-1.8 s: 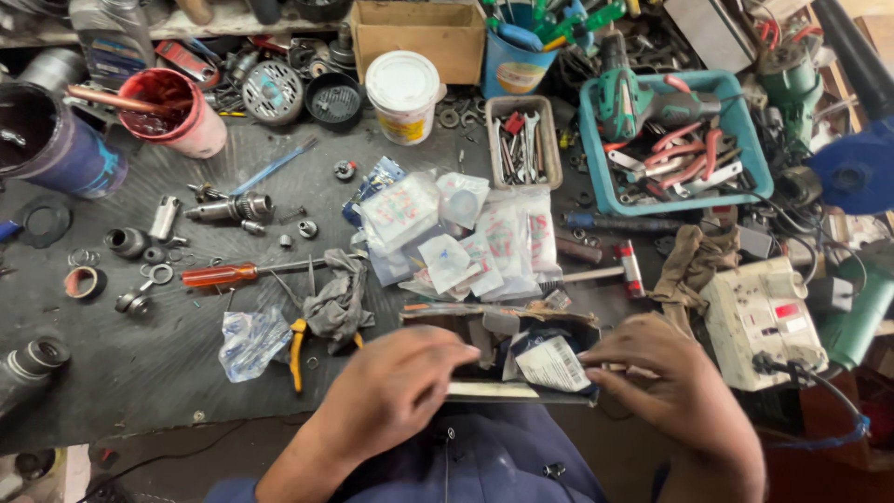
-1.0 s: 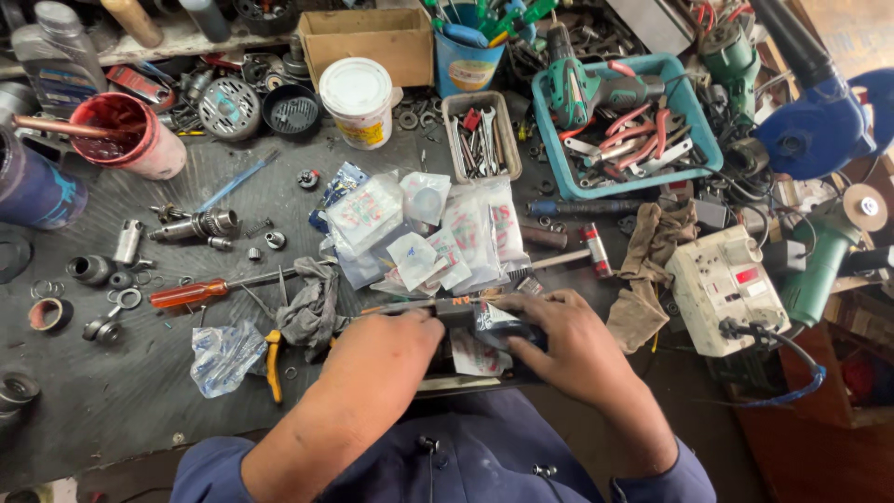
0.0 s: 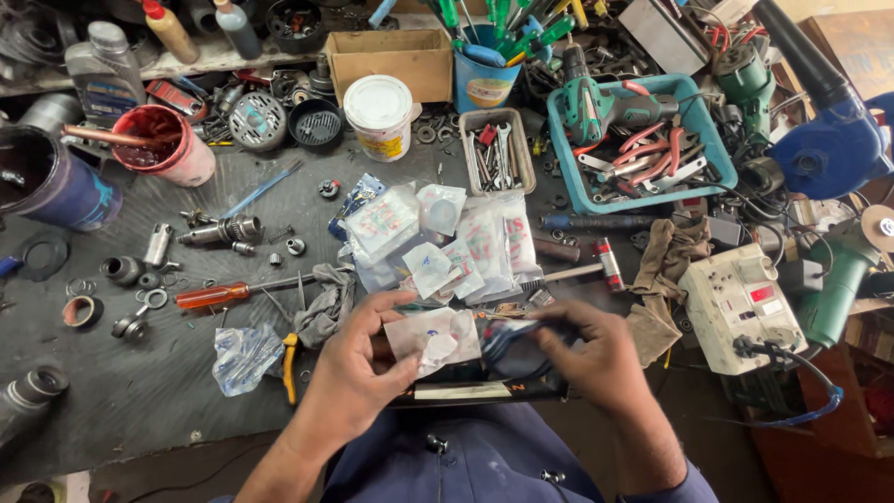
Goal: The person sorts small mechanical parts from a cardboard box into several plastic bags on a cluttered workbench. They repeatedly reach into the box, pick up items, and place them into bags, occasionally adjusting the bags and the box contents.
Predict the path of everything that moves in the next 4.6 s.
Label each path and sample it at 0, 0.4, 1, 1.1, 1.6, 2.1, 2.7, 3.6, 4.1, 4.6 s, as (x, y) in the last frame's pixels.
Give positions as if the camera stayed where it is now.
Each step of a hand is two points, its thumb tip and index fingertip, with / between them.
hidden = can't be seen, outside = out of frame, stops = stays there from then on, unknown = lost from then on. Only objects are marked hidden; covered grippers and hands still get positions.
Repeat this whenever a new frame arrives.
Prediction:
left hand: (421, 361)/(412, 305) (429, 363)/(429, 330) (488, 378)/(496, 363) (480, 376)/(483, 358) (411, 391)/(424, 378) (472, 380)/(490, 358) (443, 367)/(441, 360) (505, 375)/(532, 375) (517, 356)/(515, 337) (519, 354)/(519, 347)
right hand: (535, 333)/(531, 312) (468, 374)/(463, 322) (536, 369)/(527, 321) (540, 368)/(531, 316) (543, 363)/(537, 313) (540, 370)/(534, 316) (564, 373)/(553, 324) (556, 355)/(541, 310) (552, 358)/(550, 315) (556, 358)/(542, 311)

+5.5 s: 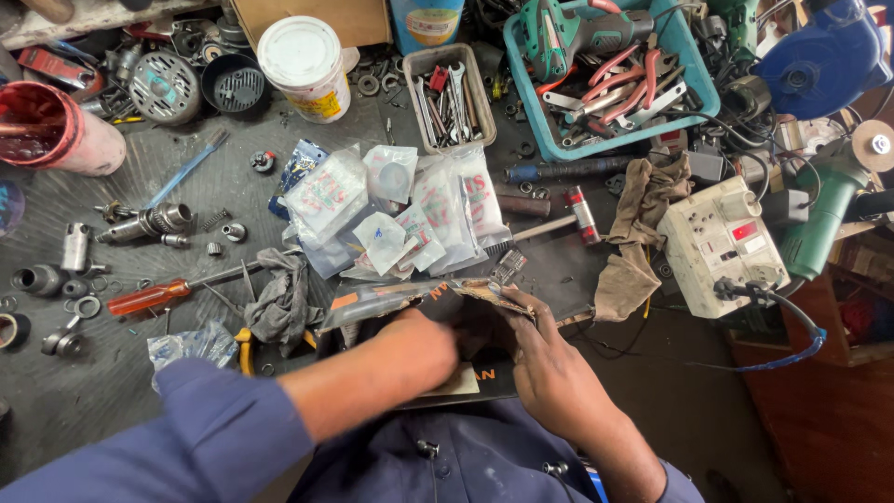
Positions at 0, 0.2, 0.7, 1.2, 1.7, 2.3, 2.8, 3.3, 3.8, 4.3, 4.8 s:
left hand: (447, 367)/(462, 347) (432, 363)/(450, 349) (376, 385)/(380, 368) (396, 374)/(394, 370) (395, 380)/(391, 375) (387, 379)/(418, 351) (376, 390)/(381, 377) (369, 400)/(370, 370) (369, 374)/(427, 337) (290, 394)/(328, 341) (288, 406)/(301, 386)
right hand: (524, 361)/(510, 318) (526, 365)/(512, 323) (529, 367)/(514, 318) (528, 362)/(513, 317) (527, 365)/(511, 315) (525, 362)/(514, 317) (525, 367)/(512, 323) (522, 360)/(515, 313) (522, 350)/(498, 309) (387, 388)/(359, 372) (443, 370)/(443, 365)

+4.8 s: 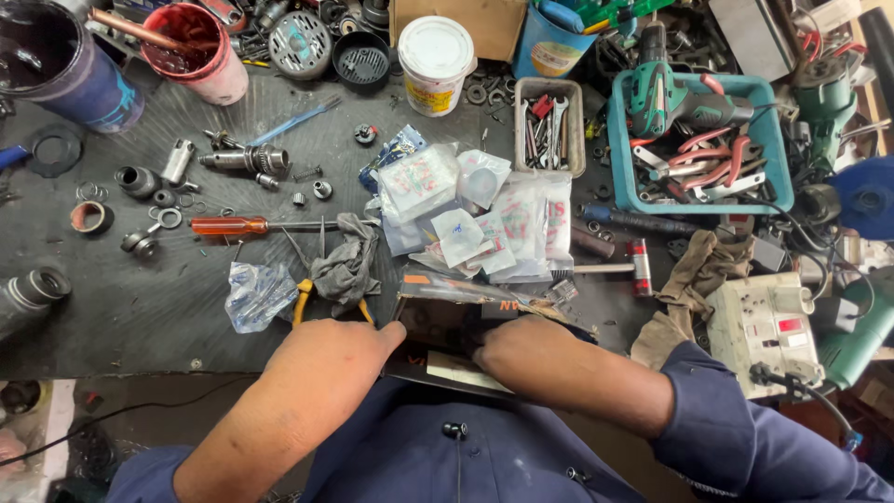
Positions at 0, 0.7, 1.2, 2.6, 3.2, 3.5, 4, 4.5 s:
black cardboard box: (486, 340) (484, 329) (486, 327) (481, 335) (481, 335) (481, 335) (481, 325) (476, 321)
dark blue labelled pouch: hidden hidden hidden (527, 342) (527, 342) (527, 342) (552, 331) hidden
small white parts packet: hidden hidden (438, 324) (293, 500) outside (518, 462) (636, 355) (620, 336)
left hand: (362, 358)/(376, 343) (360, 349)/(385, 331) (360, 352)/(394, 312) outside/(257, 491) outside/(326, 491) (371, 470)/(381, 428) (525, 368)/(550, 359) (501, 367)/(506, 361)
right hand: (498, 369)/(497, 364) (468, 354)/(466, 348) (470, 338)/(461, 319) outside/(324, 493) outside (518, 482)/(520, 454) (648, 381)/(660, 348) (633, 355)/(626, 330)

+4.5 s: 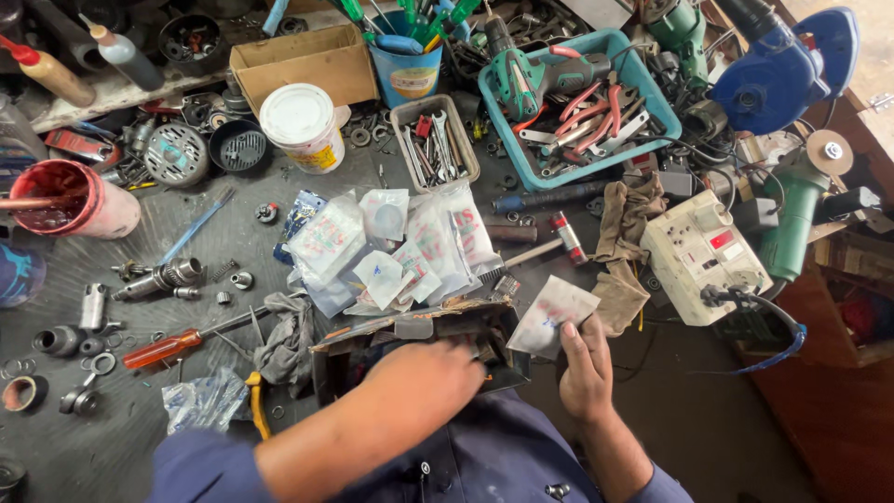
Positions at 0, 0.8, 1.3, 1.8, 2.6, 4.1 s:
black cardboard box: (416, 355) (418, 365) (414, 360) (414, 370) (410, 375) (416, 363)
small white parts packet: (553, 317) (549, 329) (540, 326) (538, 354) (540, 348) (543, 333)
left hand: (447, 392)/(452, 384) (387, 398)/(391, 379) (473, 355)/(481, 336) (445, 382)/(455, 362) (384, 403)/(400, 394) (377, 399)/(419, 368)
right hand: (569, 332)/(557, 309) (565, 339)/(561, 319) (559, 335)/(548, 309) (556, 358)/(546, 341) (557, 352)/(549, 330) (561, 338)/(550, 315)

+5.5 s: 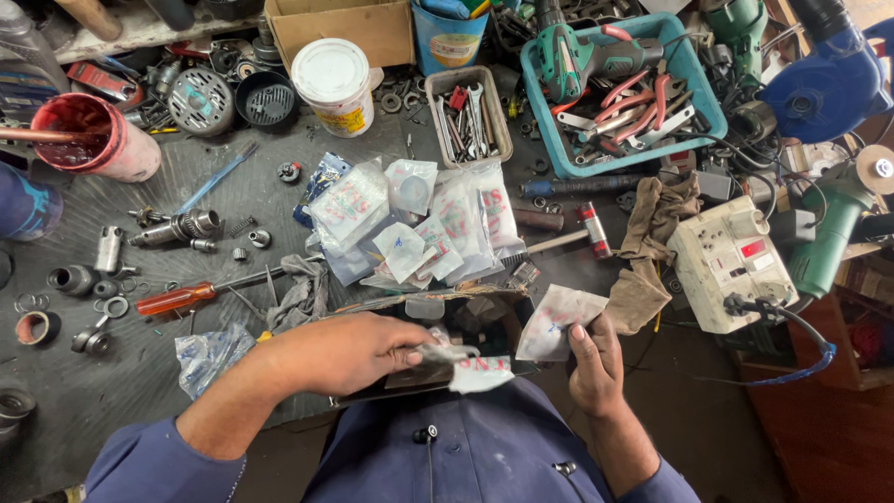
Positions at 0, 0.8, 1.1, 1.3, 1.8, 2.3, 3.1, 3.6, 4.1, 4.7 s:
small white parts packet: (560, 323) (588, 320) (534, 325) (482, 333) (483, 326) stops
white packet with blue writing: (468, 366) (408, 351) (368, 358) (367, 371) (440, 364) (460, 393) (362, 479) outside outside outside
left hand: (417, 358)/(434, 345) (376, 362)/(386, 321) (355, 384)/(368, 350) (355, 392)/(360, 362) (433, 397)/(414, 321) (426, 422)/(417, 408) (335, 499)/(319, 483) outside outside outside
right hand: (576, 327)/(564, 301) (608, 326)/(601, 303) (548, 331)/(540, 314) (503, 338)/(503, 317) (452, 403)/(447, 371) (459, 427)/(459, 404) outside/(357, 486) outside outside outside

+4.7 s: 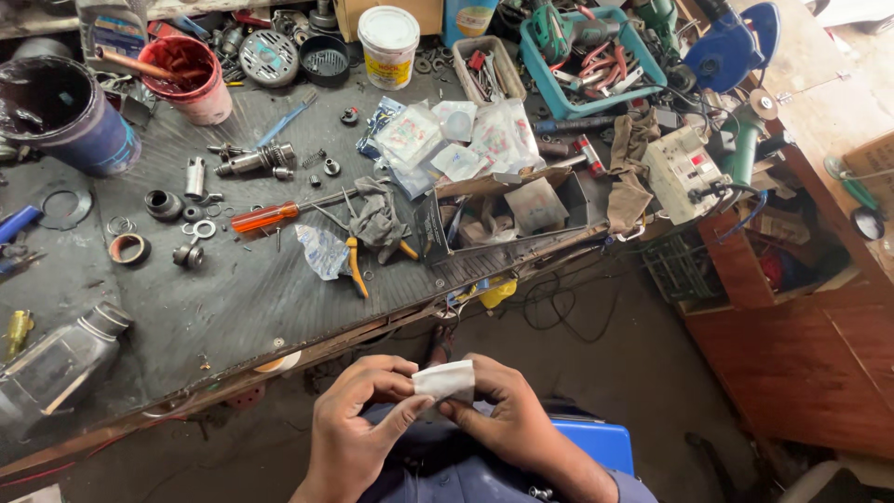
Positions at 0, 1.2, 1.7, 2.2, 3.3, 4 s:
white packet with blue writing: (444, 383) (518, 288) (554, 232) (576, 259) (530, 227) (546, 207)
left hand: (424, 400)/(411, 390) (514, 305)/(500, 292) (558, 244)/(546, 226) (555, 272)/(564, 255) (551, 236)/(543, 222) (546, 218)/(540, 209)
right hand: (444, 408)/(436, 391) (502, 308)/(504, 298) (561, 269)/(543, 249) (568, 275)/(552, 238) (549, 258)/(538, 240) (556, 229)/(562, 217)

